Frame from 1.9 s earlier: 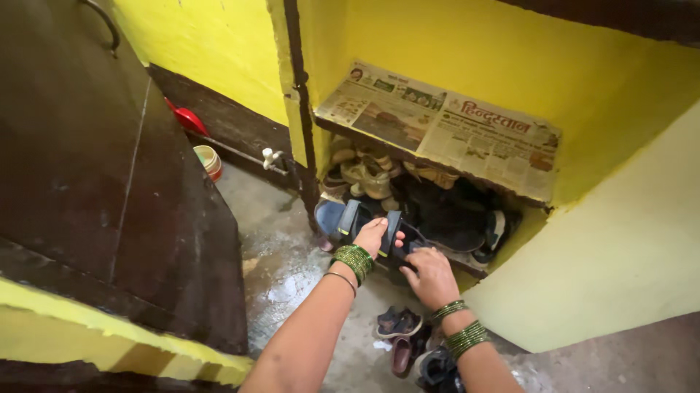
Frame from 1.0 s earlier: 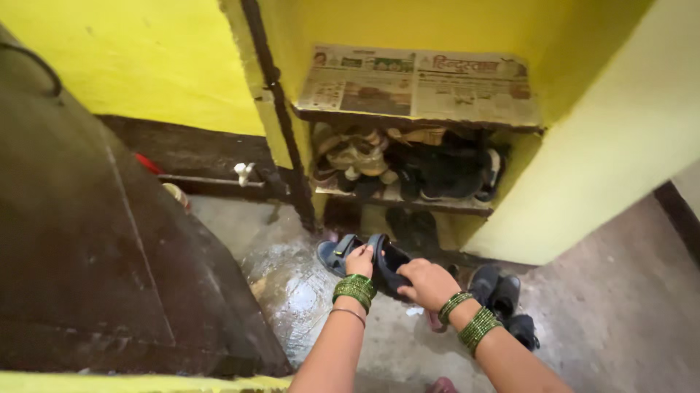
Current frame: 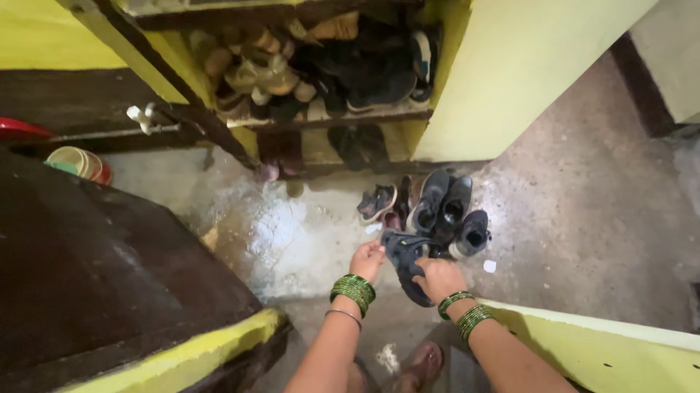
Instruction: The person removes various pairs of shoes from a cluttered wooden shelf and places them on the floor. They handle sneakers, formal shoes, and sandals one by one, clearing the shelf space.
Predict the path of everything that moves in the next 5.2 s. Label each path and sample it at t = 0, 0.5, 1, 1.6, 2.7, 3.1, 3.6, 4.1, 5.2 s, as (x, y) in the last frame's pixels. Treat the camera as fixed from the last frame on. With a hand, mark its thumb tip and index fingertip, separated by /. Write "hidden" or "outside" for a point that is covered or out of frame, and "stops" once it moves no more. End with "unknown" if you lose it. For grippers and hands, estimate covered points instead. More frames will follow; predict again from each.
navy strap sandal: (409, 262) (410, 265) (395, 240) (407, 189) (390, 204) stops
left hand: (383, 250)/(380, 244) (392, 262)/(386, 257) (388, 253)/(382, 247) (387, 236)/(383, 231) (384, 234)/(380, 229) (376, 209)/(377, 201) (338, 182)/(337, 172) (337, 163)/(337, 154) (369, 75)/(359, 63)
right hand: (415, 280)/(419, 265) (412, 270)/(415, 257) (399, 240)/(400, 232) (399, 200)/(399, 194) (385, 222)/(384, 215) (377, 205)/(375, 197) (339, 180)/(339, 170) (337, 166)/(338, 156) (384, 94)/(381, 90)

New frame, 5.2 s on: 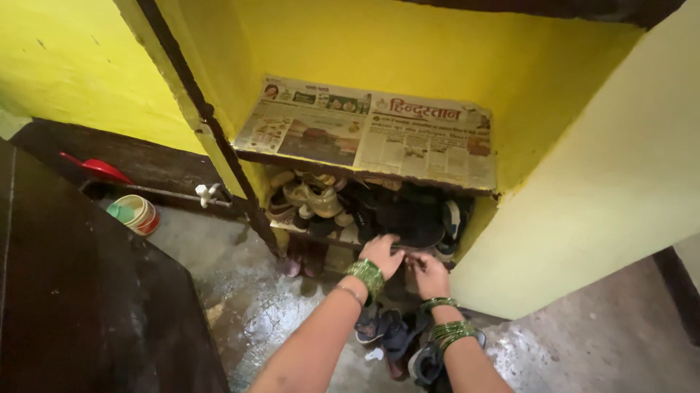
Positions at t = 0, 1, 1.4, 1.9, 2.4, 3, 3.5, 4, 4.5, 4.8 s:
navy lace-up sneaker with white sole: (452, 221) (452, 221) (452, 221) (445, 219) (442, 221) (447, 225) (446, 231) (422, 245) (376, 241) (371, 249)
left hand: (402, 251)/(397, 235) (394, 199)/(408, 167) (392, 200)/(408, 168) (390, 200)/(407, 172) (390, 199)/(407, 171) (392, 198)/(407, 170) (396, 194)/(409, 163) (430, 254)/(418, 243) (367, 266)/(361, 247) (358, 272)/(357, 251)
right hand: (413, 262)/(412, 256) (433, 251)/(432, 246) (436, 231)/(445, 221) (437, 213)/(452, 205) (434, 225)/(449, 206) (435, 234)/(468, 221) (436, 248)/(464, 227) (429, 288)/(434, 261) (370, 305)/(372, 279) (368, 273)/(385, 249)

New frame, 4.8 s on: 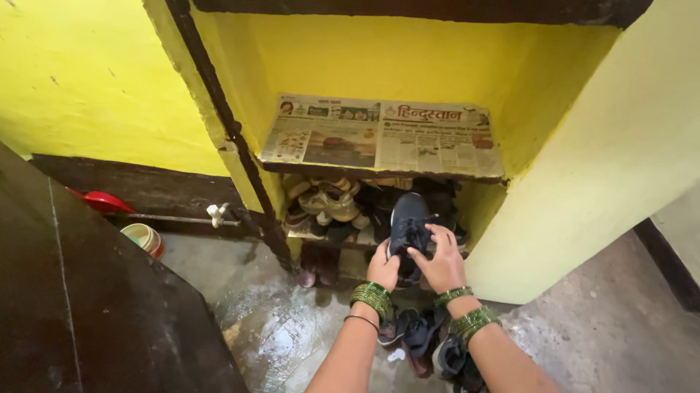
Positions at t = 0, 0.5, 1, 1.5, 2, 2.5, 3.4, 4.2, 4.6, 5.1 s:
navy lace-up sneaker with white sole: (409, 231) (408, 236) (403, 240) (405, 250) (407, 254) (399, 257) (389, 263) (376, 257) (381, 264) (386, 283)
left hand: (396, 255)/(392, 237) (397, 254)/(394, 237) (396, 254)/(400, 247) (403, 253)/(402, 246) (405, 252)/(403, 248) (395, 257)/(396, 251) (386, 261)/(386, 255) (376, 256)/(375, 252) (379, 255)/(374, 250) (382, 270)/(375, 262)
right hand: (415, 249)/(427, 227) (424, 245)/(428, 231) (417, 247)/(419, 233) (418, 249)/(421, 237) (419, 249)/(419, 243) (425, 241)/(427, 238) (400, 255)/(400, 247) (386, 264)/(391, 256) (371, 305)/(379, 293) (396, 319)/(393, 306)

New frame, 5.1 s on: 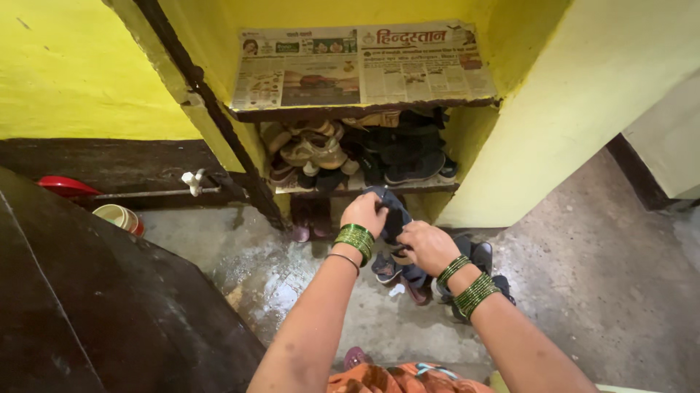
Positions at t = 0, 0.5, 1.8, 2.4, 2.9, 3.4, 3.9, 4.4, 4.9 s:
navy lace-up sneaker with white sole: (393, 221) (414, 242) (444, 300) (451, 311) (465, 300) (472, 261) (470, 248) (471, 257) (471, 257)
left hand: (386, 209)/(378, 203) (403, 229)/(397, 221) (409, 317)/(404, 307) (426, 329)/(421, 320) (455, 322)/(452, 314) (457, 305)/(455, 299) (451, 308)/(450, 302) (459, 306)/(456, 298) (434, 298)/(428, 290)
right hand: (406, 253)/(402, 242) (435, 278)/(428, 265) (451, 323)/(450, 311) (454, 331)/(456, 322) (468, 318)/(470, 310) (472, 278)/(475, 272) (464, 269)/(466, 258) (457, 290)/(457, 284) (443, 292)/(441, 286)

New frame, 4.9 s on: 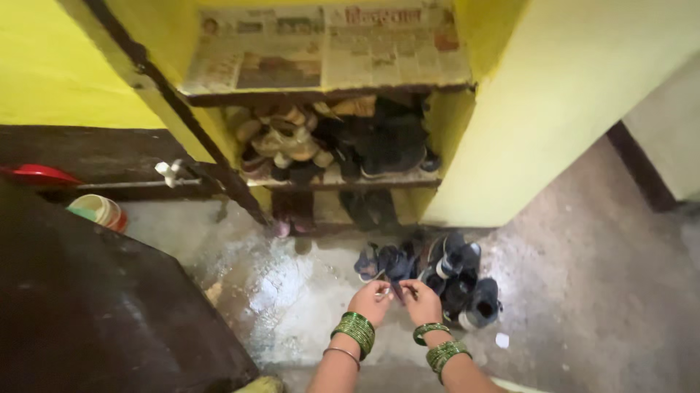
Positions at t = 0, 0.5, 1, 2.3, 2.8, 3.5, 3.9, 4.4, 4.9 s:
left hand: (391, 296)/(387, 288) (358, 268)/(352, 255) (351, 242)/(350, 231) (339, 141)/(327, 108) (334, 114)/(321, 76) (327, 103)/(320, 71) (327, 117)/(318, 79) stops
right hand: (405, 290)/(403, 284) (368, 249)/(367, 242) (358, 222)/(355, 215) (395, 156)/(392, 153) (395, 161)/(394, 160) (409, 122)/(413, 118) (401, 98)/(407, 88) (402, 104)/(410, 85) (414, 119)/(438, 98)

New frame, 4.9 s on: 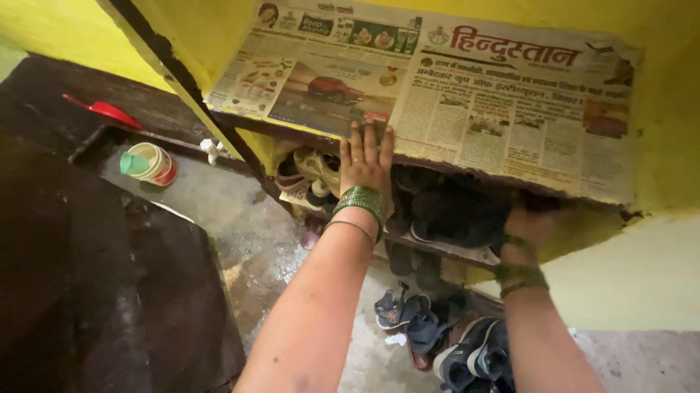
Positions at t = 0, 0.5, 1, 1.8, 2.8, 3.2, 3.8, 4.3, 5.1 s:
navy strap sandal: (525, 203) (512, 256) (361, 349) outside outside outside outside outside outside
left hand: (379, 193)/(386, 128) (376, 189)/(392, 127) outside/(352, 353) outside outside outside outside outside/(375, 367) outside
right hand: (512, 203)/(564, 188) (504, 285)/(575, 292) outside/(469, 375) outside outside outside outside outside outside

